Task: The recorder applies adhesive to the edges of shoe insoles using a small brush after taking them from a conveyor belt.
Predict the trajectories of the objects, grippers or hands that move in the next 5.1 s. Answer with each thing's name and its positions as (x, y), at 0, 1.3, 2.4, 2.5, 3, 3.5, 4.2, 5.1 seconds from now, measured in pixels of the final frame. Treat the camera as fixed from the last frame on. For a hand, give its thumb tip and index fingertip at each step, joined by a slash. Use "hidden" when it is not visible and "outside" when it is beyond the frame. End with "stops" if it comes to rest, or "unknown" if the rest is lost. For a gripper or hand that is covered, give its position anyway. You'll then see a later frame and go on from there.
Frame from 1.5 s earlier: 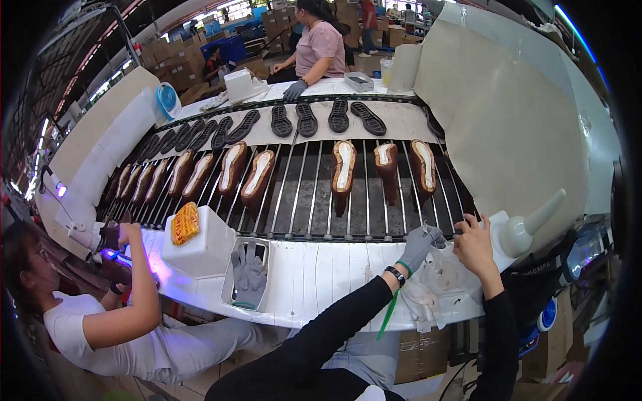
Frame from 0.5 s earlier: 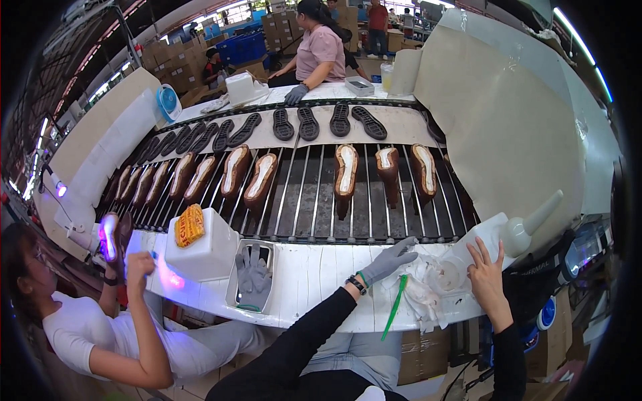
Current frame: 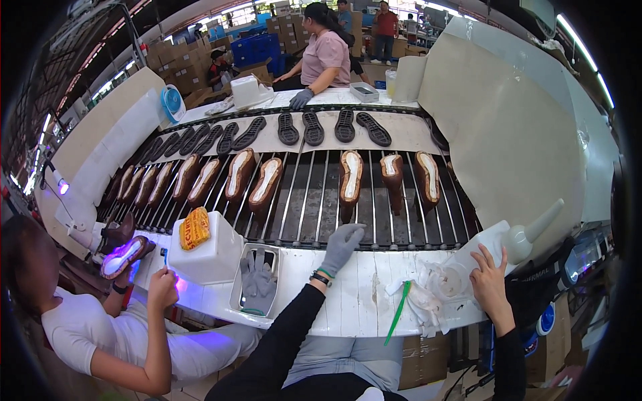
left hand: (362, 234)/(364, 230) (346, 233)/(348, 228) (338, 231)/(338, 227) (337, 229)/(338, 225) (338, 232)/(341, 228) (340, 230)/(342, 226) (341, 234)/(342, 230) (347, 235)/(348, 230)
right hand: (474, 278)/(474, 281) (474, 283)/(474, 277) (474, 274)/(476, 270) (472, 272)/(474, 269) (479, 294)/(480, 296) (457, 295)/(465, 293) stops

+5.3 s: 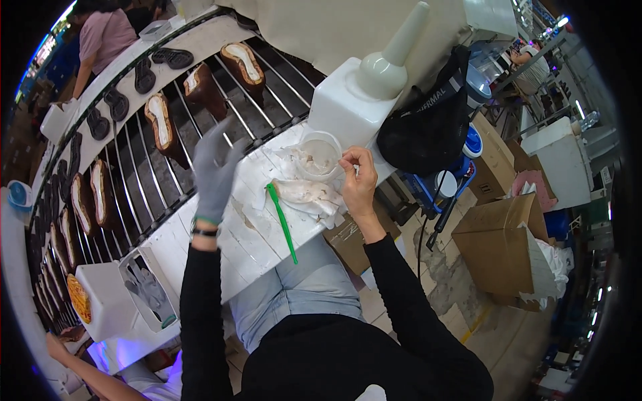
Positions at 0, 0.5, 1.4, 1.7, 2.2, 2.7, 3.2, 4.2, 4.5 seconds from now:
left hand: (244, 144)/(231, 122) (381, 123)/(352, 78) (387, 129)/(357, 78) (382, 127)/(353, 77) (380, 126)/(352, 76) (343, 116)/(314, 76) (118, 138)/(133, 156) (188, 164)/(201, 180) (188, 165)/(202, 182)
right hand: (342, 161)/(346, 160) (346, 161)/(350, 162) (346, 163)/(356, 168) (343, 164)/(352, 170) (346, 163)/(351, 165) (346, 167)/(350, 168) (298, 143)/(294, 142) (180, 18)/(189, 16) (145, 86)/(153, 83)

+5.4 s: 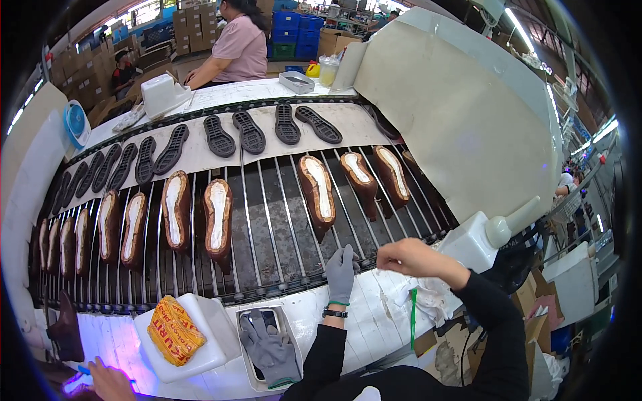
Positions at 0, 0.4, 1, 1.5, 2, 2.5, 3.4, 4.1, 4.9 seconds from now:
small crumpled white cloth: (424, 275) (424, 275) (424, 275) (424, 275) (424, 275) (424, 275) (424, 275) (463, 277) (448, 278)
right hand: (385, 267)/(384, 265) (368, 315)/(375, 323) (342, 336)/(349, 338) (345, 335)/(347, 333) (344, 335)/(351, 330) (375, 324)/(375, 321) (429, 264)/(434, 260) (470, 282)/(474, 281) (451, 275)/(452, 274)

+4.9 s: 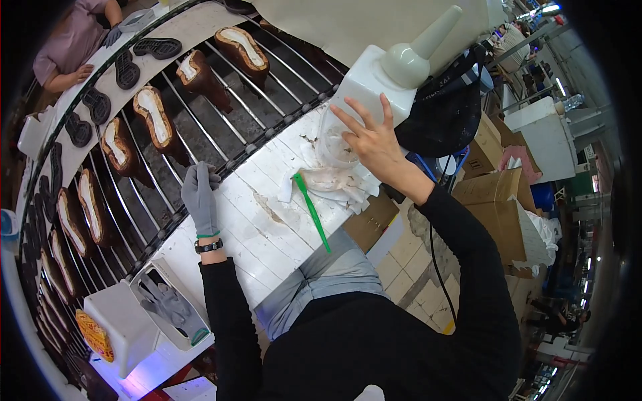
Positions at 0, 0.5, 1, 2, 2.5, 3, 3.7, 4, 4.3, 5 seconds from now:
small crumpled white cloth: (346, 146) (338, 146) (346, 144) (382, 116) (329, 178) stops
right hand: (351, 141)/(352, 138) (346, 154)/(352, 150) (353, 134)/(358, 135) (399, 121)/(403, 118) (337, 177)/(340, 178) (345, 189)/(339, 171) (367, 154)/(368, 148) (369, 149)/(372, 147) stops

